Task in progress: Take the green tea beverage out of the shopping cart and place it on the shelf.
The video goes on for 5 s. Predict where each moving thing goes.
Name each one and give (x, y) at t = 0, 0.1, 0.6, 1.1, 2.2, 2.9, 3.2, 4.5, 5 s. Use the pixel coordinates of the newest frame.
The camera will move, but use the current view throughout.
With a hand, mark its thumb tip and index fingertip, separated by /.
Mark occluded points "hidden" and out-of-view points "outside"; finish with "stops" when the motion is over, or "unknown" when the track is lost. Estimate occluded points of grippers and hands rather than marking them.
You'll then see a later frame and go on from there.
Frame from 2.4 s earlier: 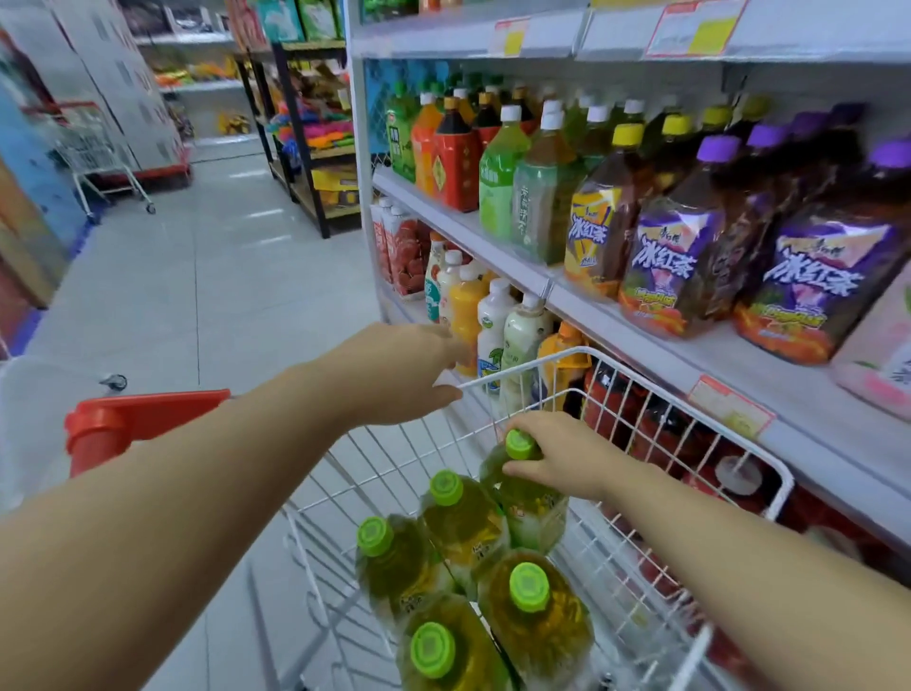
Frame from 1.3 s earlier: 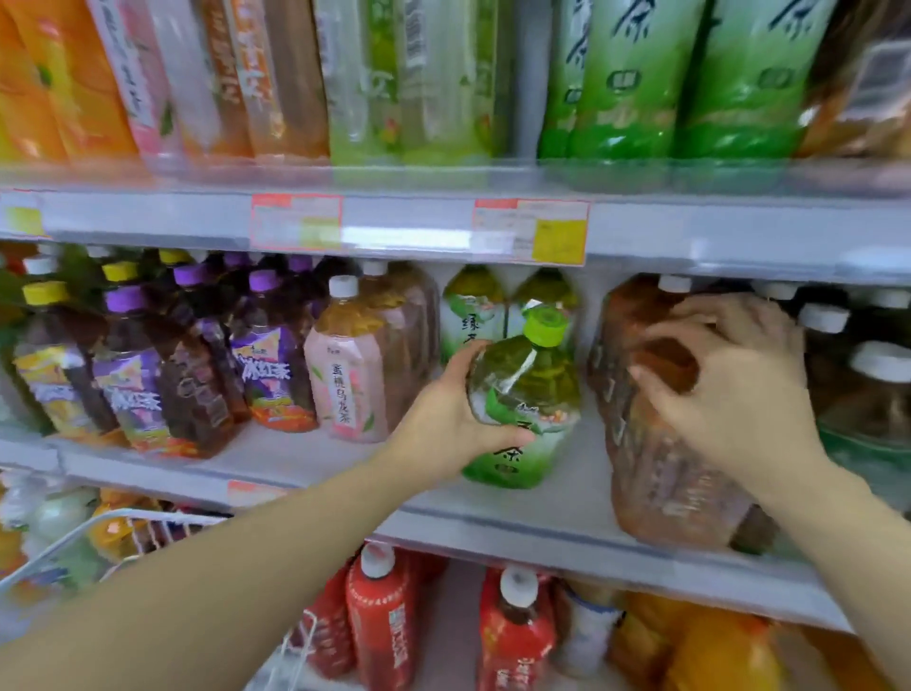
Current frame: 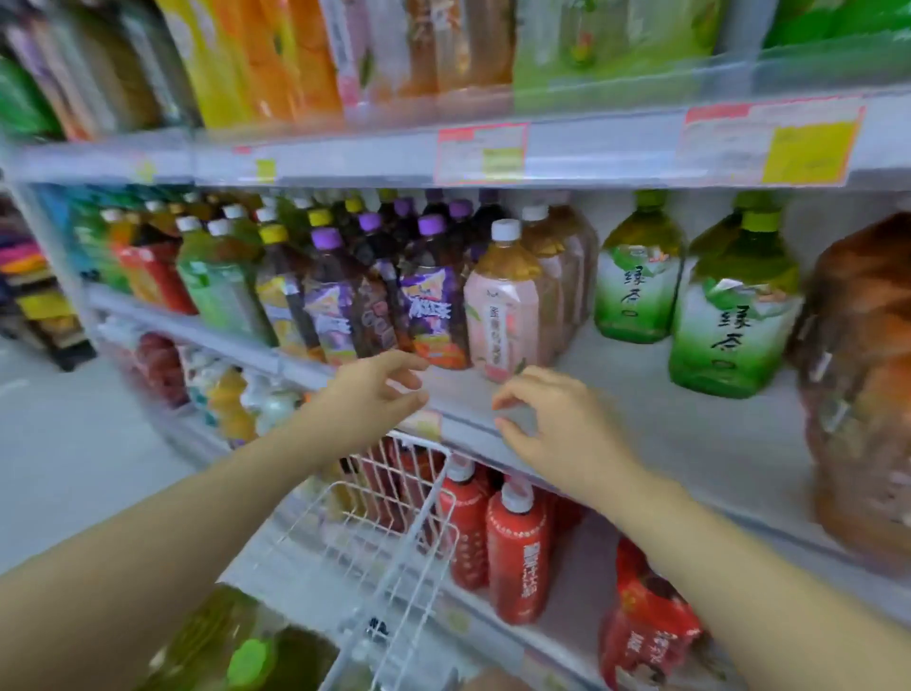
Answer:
large green tea bottle: (285, 670) (285, 670) outside (241, 607) (697, 378) (732, 348) (719, 352) stops
large green tea bottle: outside outside outside outside outside outside outside (337, 426) (598, 354)
left hand: (430, 392)/(434, 366) (340, 440)/(348, 415) outside/(263, 640) (245, 537)/(234, 508) (712, 386)/(681, 293) (667, 373)/(654, 305) (367, 447)/(378, 419) (377, 290)/(346, 285) (615, 262)/(583, 248)
right hand: (501, 419)/(492, 411) (422, 452)/(421, 437) (356, 512)/(352, 505) (336, 510)/(341, 485) (694, 388)/(786, 330) (701, 392)/(740, 321) (407, 464)/(394, 436) (645, 473)/(634, 446) (670, 490)/(669, 485)

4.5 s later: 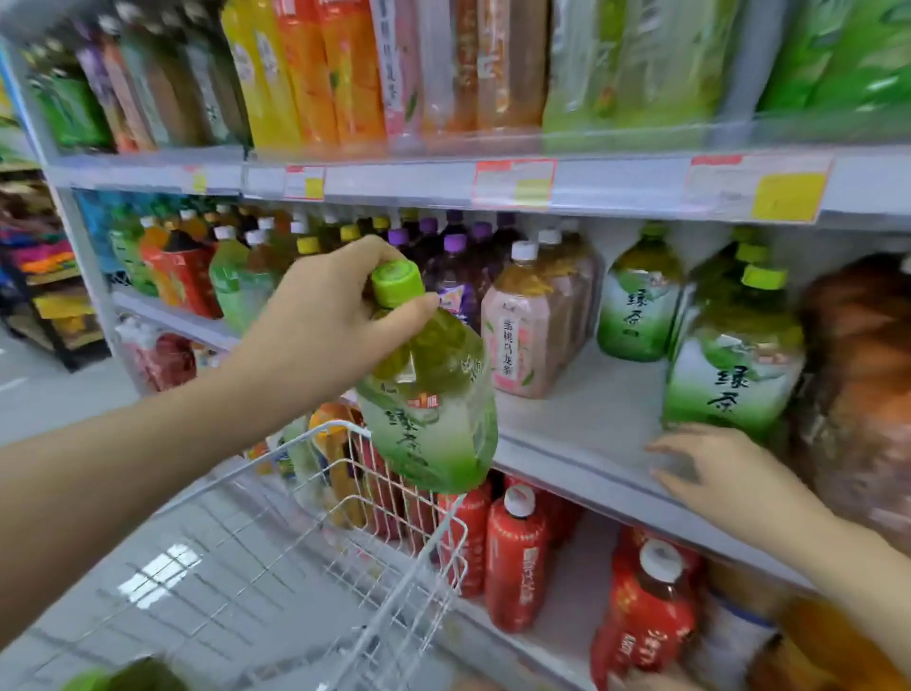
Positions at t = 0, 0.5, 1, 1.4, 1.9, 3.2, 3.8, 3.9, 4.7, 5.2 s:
large green tea bottle: (424, 385) (626, 351) (650, 353) (633, 327) (642, 310) hidden (663, 250) stops
large green tea bottle: (135, 677) hidden hidden hidden hidden outside (372, 381) (462, 362) (639, 342) (620, 333)
left hand: (435, 290)/(408, 285) (632, 279)/(603, 266) (650, 359)/(589, 286) (647, 379)/(595, 332) (616, 374)/(612, 338) outside/(15, 595) (441, 436)/(389, 306) (506, 428)/(468, 303) (627, 368)/(604, 283) (579, 353)/(594, 290)
right hand: (652, 473)/(643, 449) (675, 491)/(675, 488) (676, 489)/(675, 487) (675, 488)/(672, 484) (674, 487)/(672, 481) (89, 687)/(106, 644) (385, 315)/(408, 302) (451, 307)/(473, 293) (650, 488)/(659, 462) (650, 483)/(655, 459)

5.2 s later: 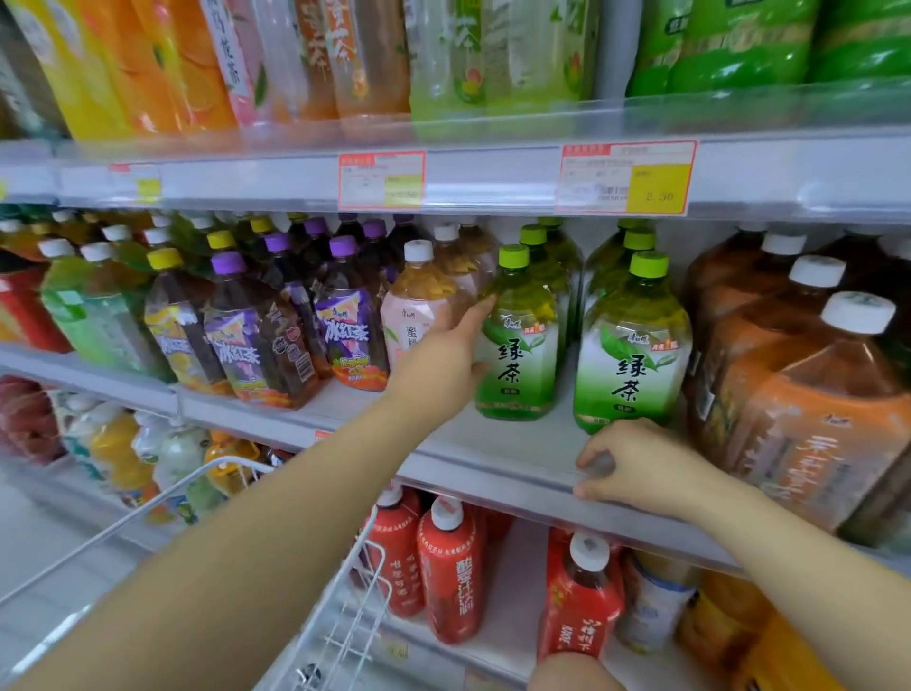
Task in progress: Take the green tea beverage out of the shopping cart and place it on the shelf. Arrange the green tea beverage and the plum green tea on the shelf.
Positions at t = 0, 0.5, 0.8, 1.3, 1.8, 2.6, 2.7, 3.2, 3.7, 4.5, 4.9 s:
large green tea bottle: (515, 339) hidden hidden hidden hidden (512, 279) (512, 279) (512, 279) (512, 279) hidden hidden
large green tea bottle: outside outside outside outside outside (534, 378) (556, 382) (561, 393) (556, 383) hidden hidden
white shopping cart with red handle: (228, 598) (228, 598) (228, 598) (228, 598) (228, 598) (228, 598) (228, 598) (228, 598) (228, 598) outside outside
left hand: (483, 358)/(491, 290) (10, 601)/(64, 527) outside outside outside (545, 422)/(525, 291) (565, 422)/(548, 295) (544, 392)/(537, 302) (502, 422)/(504, 356) (158, 640)/(153, 652) outside
right hand: (565, 484)/(568, 456) (130, 596)/(136, 596) outside outside outside (494, 311)/(533, 298) (521, 322)/(559, 306) (550, 322)/(569, 303) (540, 366)/(541, 330) (144, 628)/(172, 579) outside

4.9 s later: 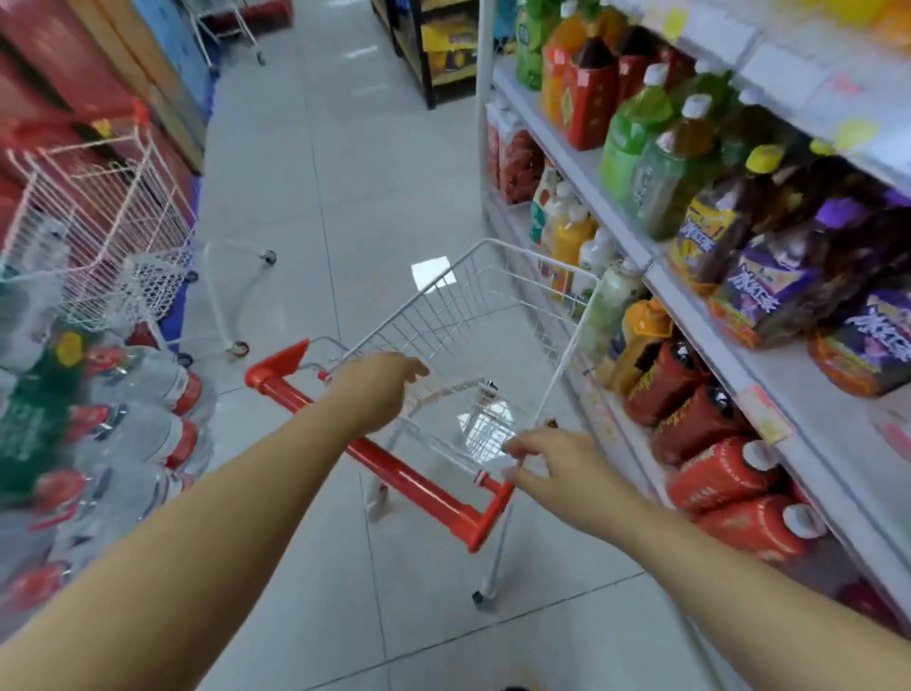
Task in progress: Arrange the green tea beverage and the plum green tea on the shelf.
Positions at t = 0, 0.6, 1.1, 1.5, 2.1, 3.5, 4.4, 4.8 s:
white shopping cart with red handle: (455, 378) (243, 464) outside outside hidden hidden hidden hidden
left hand: (392, 378)/(427, 359) (250, 626)/(261, 601) outside outside unknown
right hand: (497, 466)/(494, 442) (437, 551)/(382, 563) outside outside outside (351, 681)/(325, 646) unknown

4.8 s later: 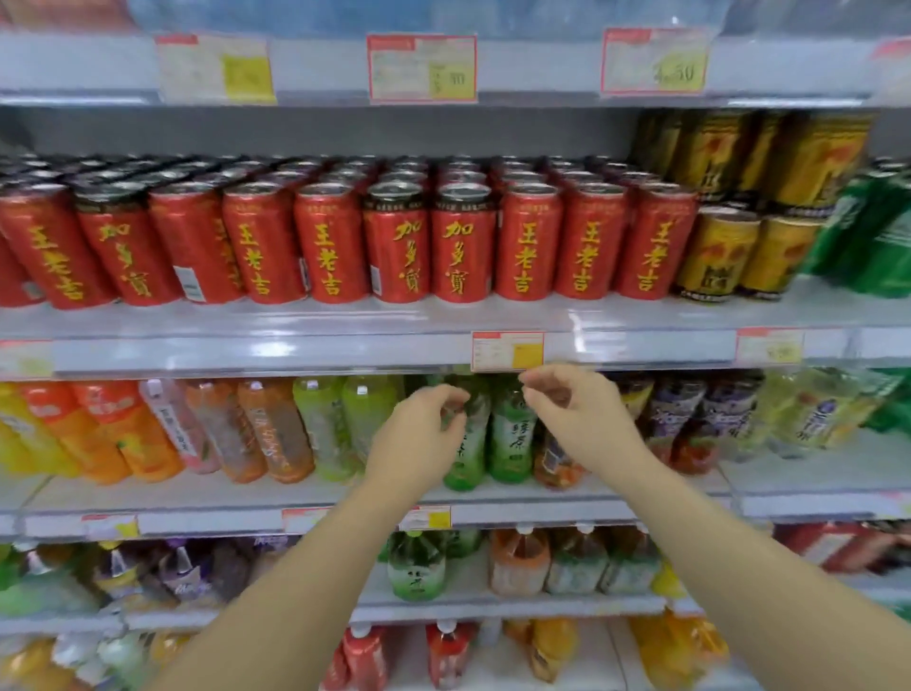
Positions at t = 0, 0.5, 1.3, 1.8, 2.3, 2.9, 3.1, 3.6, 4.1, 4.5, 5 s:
slim green tea bottle: (467, 435) (459, 428) (455, 423) (467, 405) (458, 416) (442, 413) (440, 407) (439, 402) (445, 397) (451, 398) (451, 411)
slim green tea bottle: (512, 430) (508, 432) (517, 428) (536, 390) (514, 402) (495, 398) (493, 397) (494, 395) (501, 394) (504, 397) (492, 436)
left hand: (463, 409)/(468, 384) (474, 436)/(431, 399) (459, 448)/(435, 411) (462, 458)/(441, 417) (481, 426)/(445, 370) (464, 418)/(432, 372) (461, 411)/(429, 365) (463, 431)/(408, 369) (450, 439)/(430, 394) (457, 437)/(437, 393) (414, 539)/(422, 508)
right hand: (526, 389)/(516, 377) (509, 429)/(495, 378) (494, 453)/(516, 430) (504, 455)/(519, 421) (488, 413)/(533, 356) (480, 404)/(507, 352) (482, 405)/(507, 353) (476, 420)/(526, 366) (474, 425)/(511, 392) (483, 426)/(512, 387) (475, 553)/(471, 527)

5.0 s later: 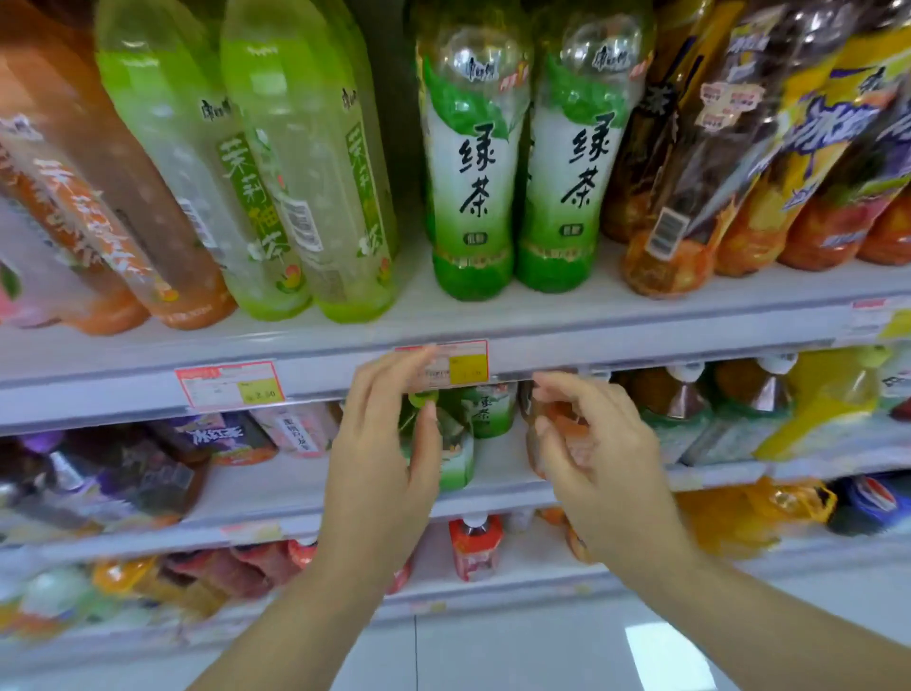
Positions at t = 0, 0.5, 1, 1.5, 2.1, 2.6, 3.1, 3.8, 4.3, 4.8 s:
large green tea bottle: hidden hidden hidden (429, 395) (429, 395) (429, 395) (429, 395) (442, 368) (440, 373) (435, 405)
large green tea bottle: (487, 409) (487, 409) (487, 409) (487, 409) (487, 409) (473, 414) (464, 454) stops
large green tea bottle: (444, 445) (427, 437) (363, 447) (364, 476) (378, 473) (379, 467) (379, 470) (386, 485) stops
left hand: (427, 400)/(435, 343) (414, 471)/(389, 412) (378, 463)/(330, 410) (384, 462)/(358, 415) (391, 448)/(362, 401) (390, 444)/(357, 389) (394, 450)/(357, 386) (413, 438)/(380, 392) (411, 436)/(386, 402) (411, 438)/(387, 402)
right hand: (542, 414)/(528, 374) (434, 455)/(459, 385) (367, 472)/(387, 400) (358, 374)/(362, 350) (366, 375)/(371, 366) (445, 383)/(467, 310) (435, 430)/(455, 378) (462, 340)/(458, 296) (447, 325)/(443, 300) (461, 292)/(449, 280)

